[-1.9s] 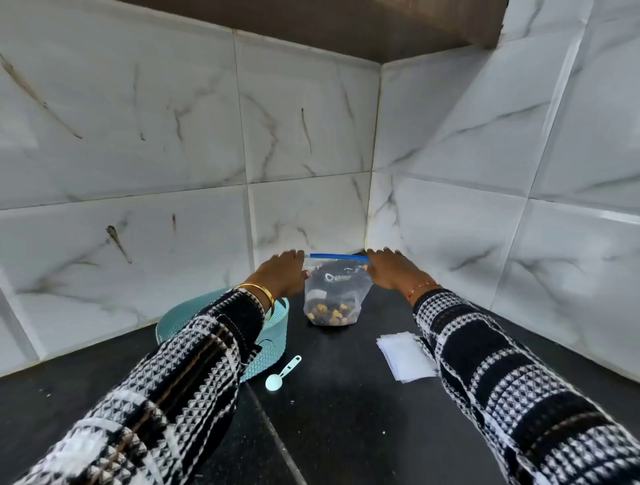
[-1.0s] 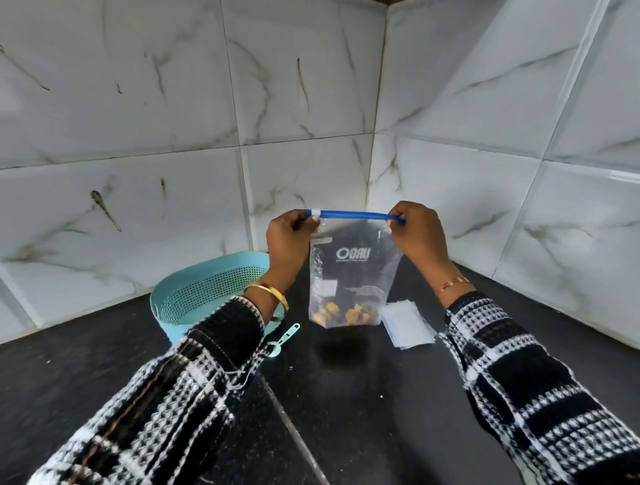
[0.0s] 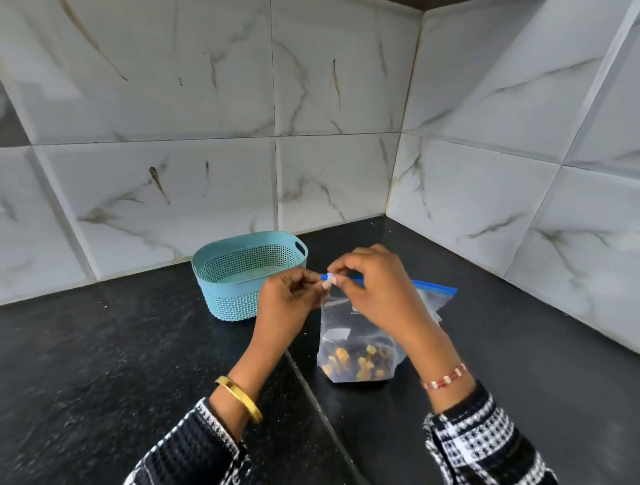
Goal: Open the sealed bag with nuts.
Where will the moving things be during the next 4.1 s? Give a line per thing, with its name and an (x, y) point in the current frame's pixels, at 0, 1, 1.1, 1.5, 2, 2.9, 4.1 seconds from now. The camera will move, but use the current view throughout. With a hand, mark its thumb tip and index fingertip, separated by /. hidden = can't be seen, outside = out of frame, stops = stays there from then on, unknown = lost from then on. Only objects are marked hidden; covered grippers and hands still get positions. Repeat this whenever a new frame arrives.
clear bag of nuts with blue zipper: (358, 335) (361, 326) (357, 328) (357, 332) (338, 326) (336, 328) (327, 352)
left hand: (326, 284)/(328, 285) (307, 282)/(307, 288) (315, 276)/(311, 287) (344, 287)/(347, 292) (347, 304)/(352, 309) (313, 296)/(339, 299) (298, 312)/(314, 315)
right hand: (332, 274)/(327, 267) (428, 274)/(430, 276) (416, 273)/(427, 293) (364, 275)/(370, 308) (354, 298)/(346, 302) (361, 326)/(345, 310) (362, 327)/(357, 318)

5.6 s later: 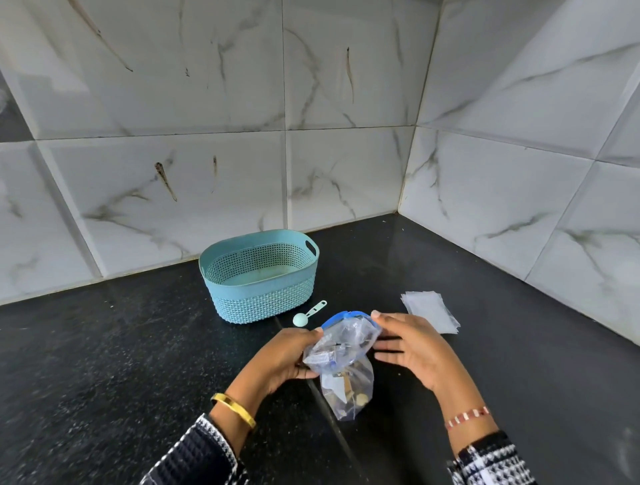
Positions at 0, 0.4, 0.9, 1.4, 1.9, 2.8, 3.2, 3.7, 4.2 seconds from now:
clear bag of nuts with blue zipper: (343, 360) (346, 356) (343, 354) (337, 373) (328, 369) (332, 380) (324, 389) (329, 382) (329, 383)
left hand: (324, 329)/(332, 343) (319, 335)/(329, 341) (319, 347)/(331, 336) (323, 333)/(326, 354) (318, 330)/(326, 345) (318, 338)/(317, 350) (324, 351)/(336, 352) (311, 351)/(334, 328) (314, 354)/(306, 336)
right hand: (370, 315)/(369, 329) (358, 347)/(353, 350) (367, 349)/(349, 345) (341, 344)/(349, 348) (336, 346)/(333, 354) (354, 343)/(353, 347) (331, 389)/(330, 386) (321, 423)/(329, 435) (345, 371)/(355, 372)

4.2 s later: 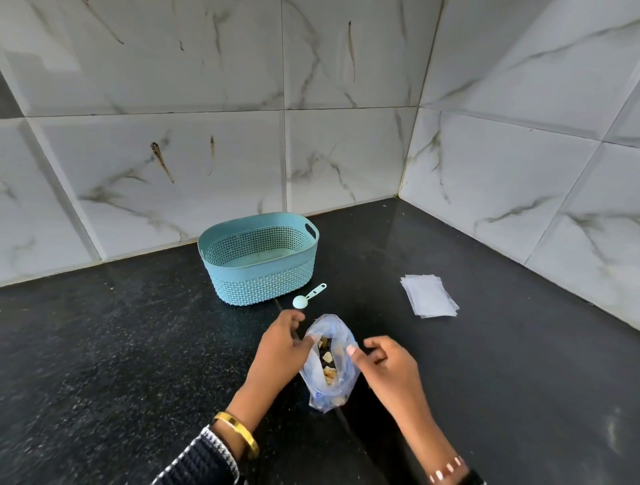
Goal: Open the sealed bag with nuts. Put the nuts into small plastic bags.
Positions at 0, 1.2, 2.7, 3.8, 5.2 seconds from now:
clear bag of nuts with blue zipper: (329, 363) (332, 365) (310, 359) (265, 355) (265, 355)
stack of small plastic bags: (429, 296) (429, 296) (429, 296) (425, 290) (373, 332)
left hand: (314, 335)/(306, 318) (323, 359)/(333, 330) (289, 330)/(288, 312) (400, 306)/(403, 290) (357, 347)/(344, 318)
right hand: (345, 351)/(354, 352) (343, 345)/(340, 332) (335, 348)/(336, 324) (425, 301)/(427, 292) (380, 339)/(379, 329)

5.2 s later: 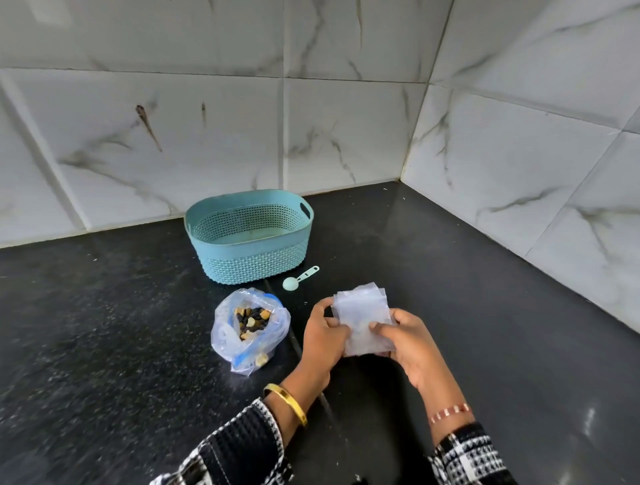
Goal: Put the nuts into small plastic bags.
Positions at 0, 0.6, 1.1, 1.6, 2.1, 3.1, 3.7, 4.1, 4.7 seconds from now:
stack of small plastic bags: (362, 319) (348, 347) (352, 345) (359, 352) stops
small clear plastic bag: hidden hidden hidden (354, 338) (325, 355) (299, 331) (270, 330) (259, 319) (259, 317)
left hand: (345, 333)/(334, 302) (329, 344)/(333, 324) (336, 341)/(332, 314) (337, 314)/(343, 292) (304, 317)/(305, 343) (301, 338)/(297, 343) (256, 312)/(253, 317) (240, 301)/(242, 298) (240, 304)/(265, 282)
right hand: (369, 326)/(370, 316) (370, 336)/(378, 313) (375, 325)/(363, 318) (368, 310)/(357, 310) (332, 311)/(323, 309) (300, 320)/(293, 329) (283, 314)/(280, 321) (275, 316)/(273, 312) (286, 304)/(276, 301)

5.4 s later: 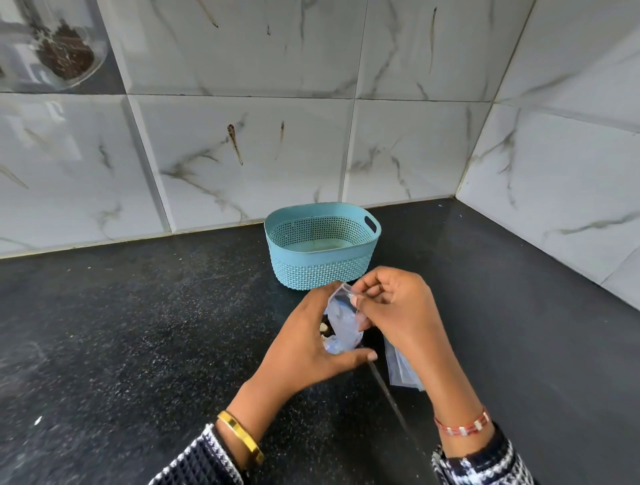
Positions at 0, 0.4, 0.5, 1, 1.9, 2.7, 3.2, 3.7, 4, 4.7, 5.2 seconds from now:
small clear plastic bag: (343, 314) (334, 310) (325, 307) (307, 316) (263, 320) (277, 337) (283, 336) (292, 343) (298, 347) (299, 349) (307, 338)
small mint measuring spoon: (363, 289) (363, 289) (363, 289) (363, 289) (363, 289) (363, 289) (354, 294) (360, 285) (342, 305) (332, 324) (339, 332)
left hand: (373, 352)/(352, 290) (344, 336)/(333, 284) (338, 334)/(326, 283) (334, 354)/(308, 286) (282, 347)/(264, 291) (292, 359)/(279, 308) (300, 357)/(287, 307) (308, 363)/(295, 309) (315, 366)/(301, 315) (313, 367)/(301, 322) (319, 358)/(307, 315)
right hand: (355, 298)/(352, 296) (346, 292)/(350, 288) (343, 291)/(329, 291) (325, 305)/(304, 304) (344, 296)/(319, 294) (379, 297)/(370, 277) (366, 296)/(371, 293) (375, 293)/(376, 297) (353, 304)/(349, 307) (344, 326)/(338, 324) (352, 323)/(347, 330)

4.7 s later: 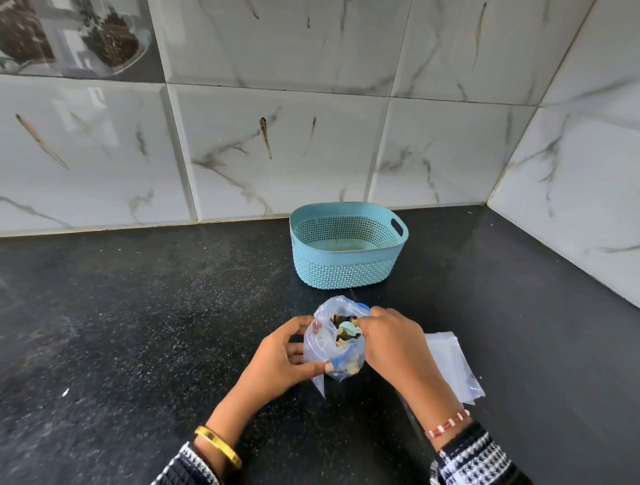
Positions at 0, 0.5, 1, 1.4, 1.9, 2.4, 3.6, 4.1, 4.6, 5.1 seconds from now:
small clear plastic bag: (318, 349) (326, 339) (328, 355) (326, 348) (318, 345) (318, 341) (311, 341) (312, 344) stops
small mint measuring spoon: (352, 327) (358, 335) (355, 337) (357, 339) (358, 331) (349, 311) (350, 322) (345, 321) (350, 319) (355, 315)
left hand: (331, 369)/(321, 322) (338, 360)/(328, 316) (339, 374)/(330, 334) (338, 366)/(332, 326) (332, 365)/(323, 323) (332, 360)/(322, 316) (326, 359)/(316, 322) (328, 361)/(318, 323) stops
right hand: (365, 330)/(358, 328) (373, 328)/(367, 334) (369, 329)/(369, 341) (370, 339)/(360, 344) (381, 333)/(368, 337) (377, 313)/(367, 317) (373, 351)/(365, 347) (369, 319)/(359, 314) (380, 341)/(373, 340) (391, 361)/(375, 343)

